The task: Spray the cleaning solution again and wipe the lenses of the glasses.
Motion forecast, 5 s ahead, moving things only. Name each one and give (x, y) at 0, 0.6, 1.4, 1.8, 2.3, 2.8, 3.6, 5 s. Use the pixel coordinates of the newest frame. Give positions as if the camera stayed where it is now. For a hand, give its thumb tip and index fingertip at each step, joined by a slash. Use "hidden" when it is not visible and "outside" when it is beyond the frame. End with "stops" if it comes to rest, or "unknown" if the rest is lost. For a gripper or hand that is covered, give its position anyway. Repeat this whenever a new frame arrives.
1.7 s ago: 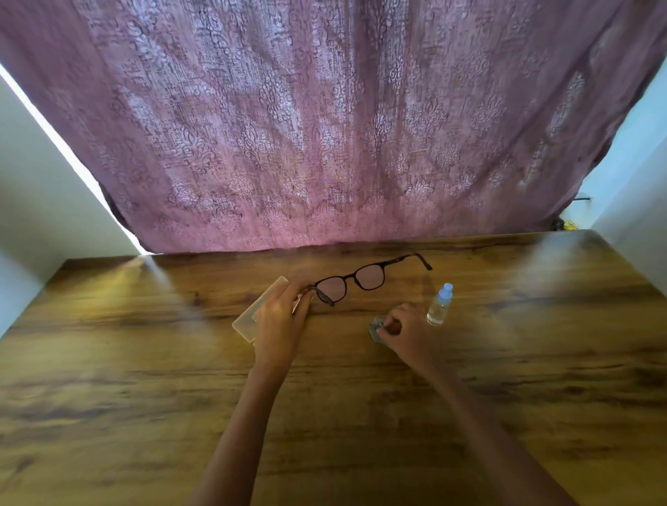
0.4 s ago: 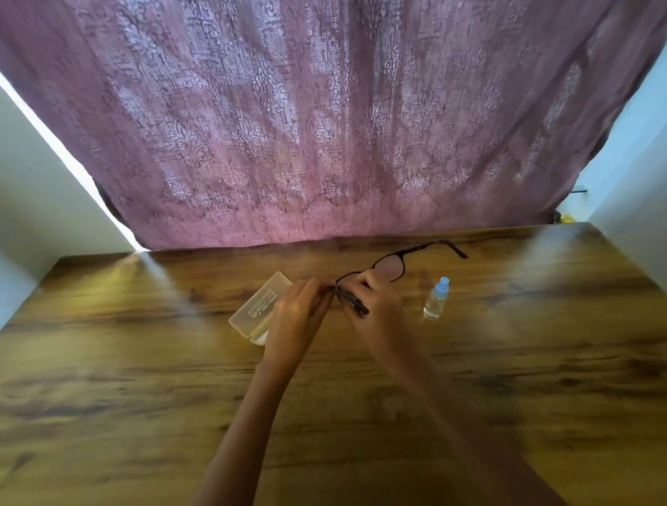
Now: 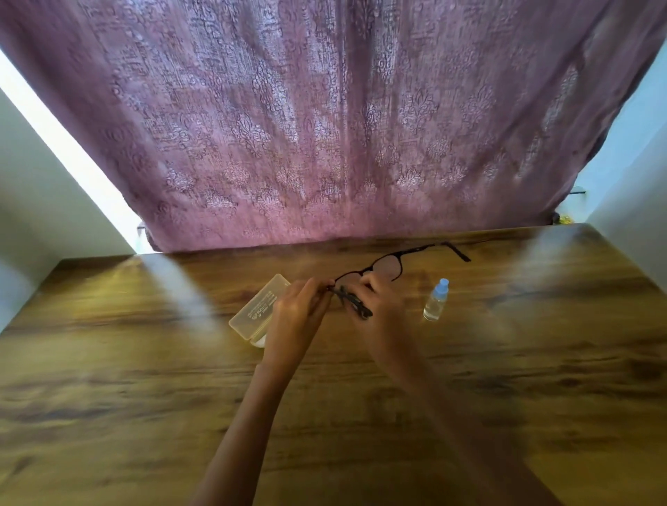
black-framed glasses: (368, 272) (370, 269) (372, 272) (368, 274) (372, 274) (370, 272) (370, 274) (337, 304)
grey wiping cloth: (354, 302) (353, 283) (357, 297) (352, 300) (354, 296) (353, 291) (349, 291) (360, 292)
left hand: (331, 291)/(329, 284) (330, 289)/(328, 283) (336, 291)/(334, 285) (328, 293)/(325, 286) (333, 293)/(333, 287) (331, 290)/(331, 282) (330, 288)/(328, 282) (341, 294)/(344, 301)
right hand: (346, 310)/(344, 284) (345, 291)/(347, 273) (343, 297)/(345, 285) (333, 299)/(338, 287) (339, 297)/(345, 290) (341, 291)/(344, 284) (335, 291)/(340, 285) (364, 287)/(365, 281)

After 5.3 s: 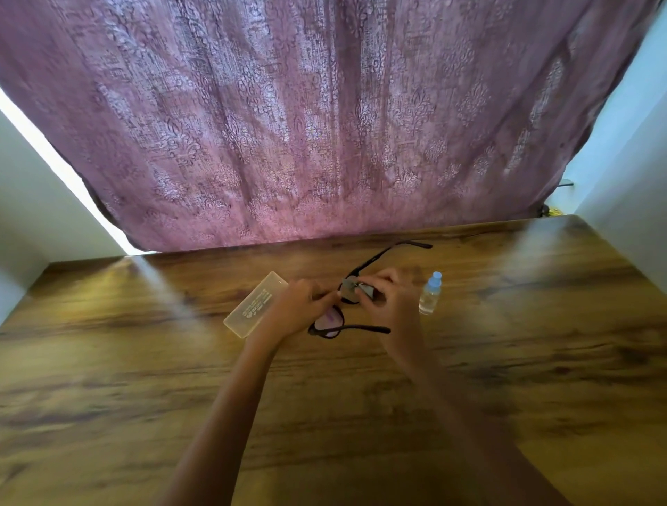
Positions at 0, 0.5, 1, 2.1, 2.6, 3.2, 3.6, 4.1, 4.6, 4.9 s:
grey wiping cloth: (355, 289) (352, 295) (350, 295) (362, 287) (359, 285) (349, 295) (349, 298) (355, 292) (355, 291) (345, 302)
left hand: (341, 290)/(340, 303) (336, 300)/(340, 309) (336, 292)/(338, 306) (334, 289)/(336, 306) (334, 291)/(335, 307) (330, 290)/(331, 304) (330, 288)/(326, 305) (328, 293)/(332, 308) (326, 296)/(329, 313) (332, 301)/(334, 314)
right hand: (356, 291)/(361, 276) (349, 298)/(347, 285) (350, 296)/(344, 285) (359, 291)/(361, 277) (361, 290)/(359, 275) (348, 300)/(343, 284) (349, 303)/(343, 287) (353, 299)/(350, 284) (353, 294)/(349, 282) (343, 303)/(339, 290)

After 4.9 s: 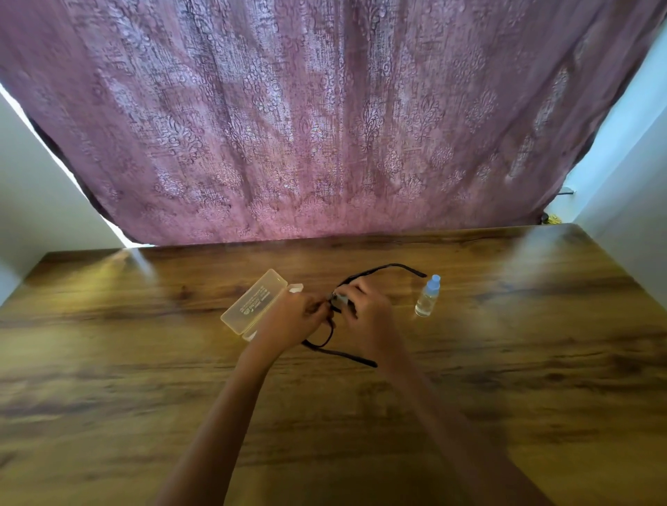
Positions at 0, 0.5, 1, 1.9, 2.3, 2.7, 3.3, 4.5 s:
black-framed glasses: (329, 312) (320, 303) (323, 324) (323, 323) (321, 325) (318, 319) (311, 307) (317, 321)
grey wiping cloth: (343, 302) (343, 339) (351, 315) (356, 291) (352, 310) (360, 306) (387, 289) (348, 309)
left hand: (331, 300)/(332, 314) (311, 293)/(306, 309) (316, 288)/(316, 300) (338, 307)/(342, 308) (340, 310)/(349, 305) (337, 304)/(346, 295) (314, 295)/(321, 291) (328, 267)/(326, 285)
right hand: (341, 303)/(338, 289) (334, 334)/(333, 314) (352, 309)/(344, 305) (355, 289)/(364, 285) (342, 309)/(336, 294) (359, 301)/(352, 291) (389, 279)/(385, 268) (337, 301)/(336, 297)

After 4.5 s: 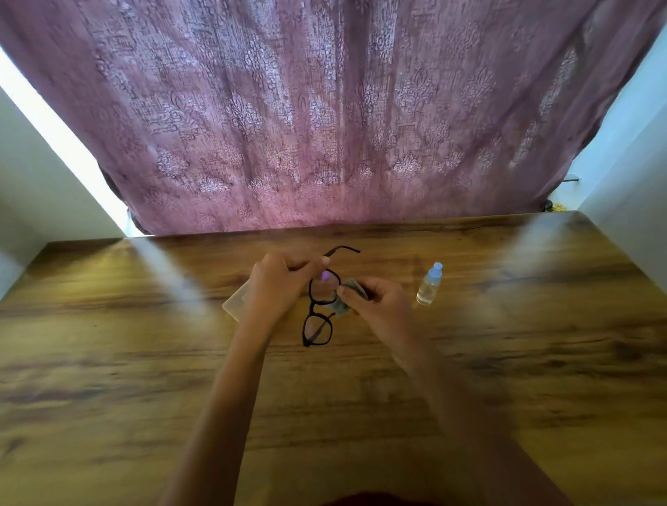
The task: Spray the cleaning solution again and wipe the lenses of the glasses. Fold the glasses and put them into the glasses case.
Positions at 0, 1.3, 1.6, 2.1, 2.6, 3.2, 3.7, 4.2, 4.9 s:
black-framed glasses: (318, 308) (332, 267) (326, 265) (326, 262) (316, 240) (307, 232) (338, 251) (346, 288) (349, 301)
grey wiping cloth: (349, 296) (353, 294) (345, 299) (333, 303) (331, 321) (345, 346) (381, 305) (371, 309) (371, 309)
left hand: (329, 254)/(326, 272) (332, 272)/(341, 276) (334, 269)/(339, 274) (332, 258)/(339, 263) (304, 229)/(315, 240) (286, 229)/(298, 239) (301, 272)/(296, 280) (299, 302)/(309, 303) (312, 285)/(302, 268)
right hand: (338, 288)/(337, 284) (352, 281)/(349, 277) (338, 290)/(338, 284) (331, 294)/(327, 290) (326, 312)/(326, 310) (335, 339)/(339, 337) (382, 298)/(379, 290) (386, 265)/(380, 280) (385, 278)/(386, 272)

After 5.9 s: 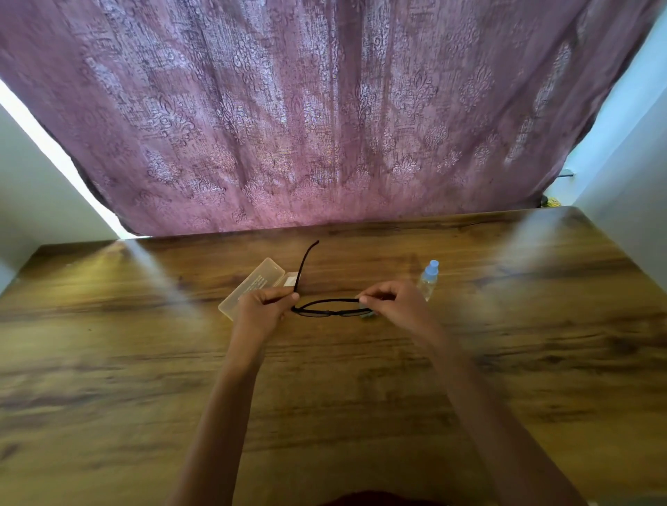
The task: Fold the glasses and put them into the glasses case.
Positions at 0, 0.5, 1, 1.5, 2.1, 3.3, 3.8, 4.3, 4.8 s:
black-framed glasses: (333, 311) (329, 308) (329, 315) (320, 317) (330, 309) (300, 328) stops
translucent glasses case: (256, 287) (256, 287) (256, 287) (259, 293) (261, 296) (300, 319) stops
left hand: (297, 294)/(296, 286) (295, 304)/(300, 294) (292, 317)/(303, 312) (252, 307)/(256, 313) (223, 306)/(230, 312) (259, 306)/(259, 302) (263, 305)/(261, 300) (281, 346)/(272, 319) (284, 345)/(276, 324)
right hand: (359, 297)/(356, 295) (366, 292)/(363, 284) (363, 298)/(357, 289) (354, 294)/(351, 291) (367, 291)/(365, 286) (340, 308)/(342, 308) (341, 314)/(341, 309) (326, 322)/(338, 302) (328, 324)/(334, 304)

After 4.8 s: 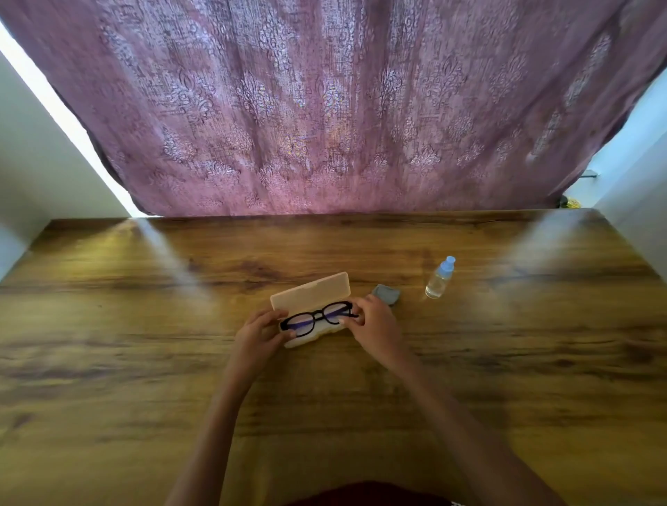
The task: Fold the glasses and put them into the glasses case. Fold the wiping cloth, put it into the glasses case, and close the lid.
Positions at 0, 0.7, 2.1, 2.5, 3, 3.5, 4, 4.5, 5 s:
black-framed glasses: (318, 317) (325, 316) (337, 309) stops
grey wiping cloth: (386, 294) (386, 294) (381, 291) (383, 257) (391, 278) (371, 272) (370, 288) (374, 283) (377, 270)
translucent glasses case: (313, 310) (321, 309) (322, 302) (330, 306) stops
left hand: (293, 333)/(285, 311) (294, 325)/(292, 303) (299, 289)/(295, 279) (365, 264)/(361, 253) (357, 247)/(358, 253) (358, 268)/(351, 233) (351, 263)/(346, 261) (360, 275)/(367, 274) (351, 260)/(356, 258)
right hand: (338, 314)/(345, 295) (341, 321)/(352, 299) (382, 284)/(384, 282) (381, 249)/(385, 249) (379, 242)/(378, 246) (374, 271)/(371, 257) (366, 272)/(358, 266) (371, 273)/(364, 264) (384, 266)/(370, 263)

